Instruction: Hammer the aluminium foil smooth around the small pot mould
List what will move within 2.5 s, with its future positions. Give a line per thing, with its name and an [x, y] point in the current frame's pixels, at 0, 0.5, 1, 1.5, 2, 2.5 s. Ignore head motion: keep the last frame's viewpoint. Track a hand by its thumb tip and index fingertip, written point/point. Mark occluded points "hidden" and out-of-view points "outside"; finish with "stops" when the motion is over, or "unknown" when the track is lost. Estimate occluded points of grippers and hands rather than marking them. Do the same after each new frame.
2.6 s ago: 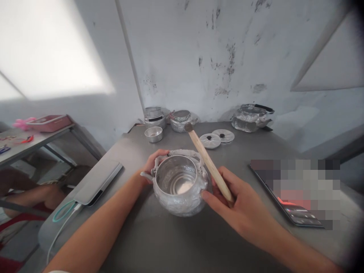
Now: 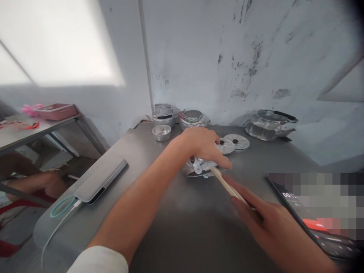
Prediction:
wooden-handled hammer: [234, 193] [228, 198] [228, 197] [230, 197] [236, 193] [242, 189]
right hand: [233, 203]/[224, 181] [232, 204]/[219, 181] [233, 205]/[219, 179] [236, 208]/[228, 210] unknown

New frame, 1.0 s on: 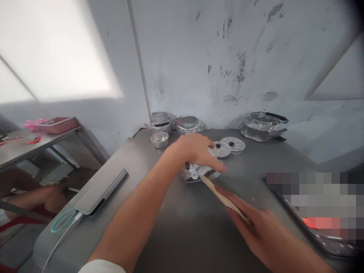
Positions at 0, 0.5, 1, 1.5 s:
wooden-handled hammer: [225, 200] [228, 200] [233, 195] [238, 191]
right hand: [230, 208]/[216, 183] [233, 210]/[226, 214] unknown

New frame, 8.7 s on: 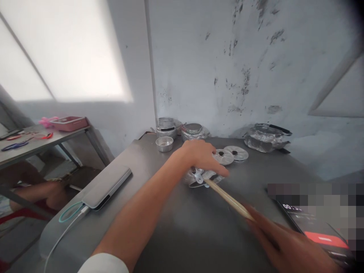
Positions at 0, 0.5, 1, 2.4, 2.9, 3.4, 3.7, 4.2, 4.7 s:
wooden-handled hammer: hidden [237, 205] hidden [233, 210] [232, 214] [237, 214] [236, 217] [231, 218] [230, 220]
left hand: [230, 177]/[217, 154] [230, 177]/[217, 155] [230, 176]/[217, 154] [228, 175]/[214, 148] [229, 175]/[217, 150] [232, 179]/[223, 151] [237, 179]/[224, 151] stops

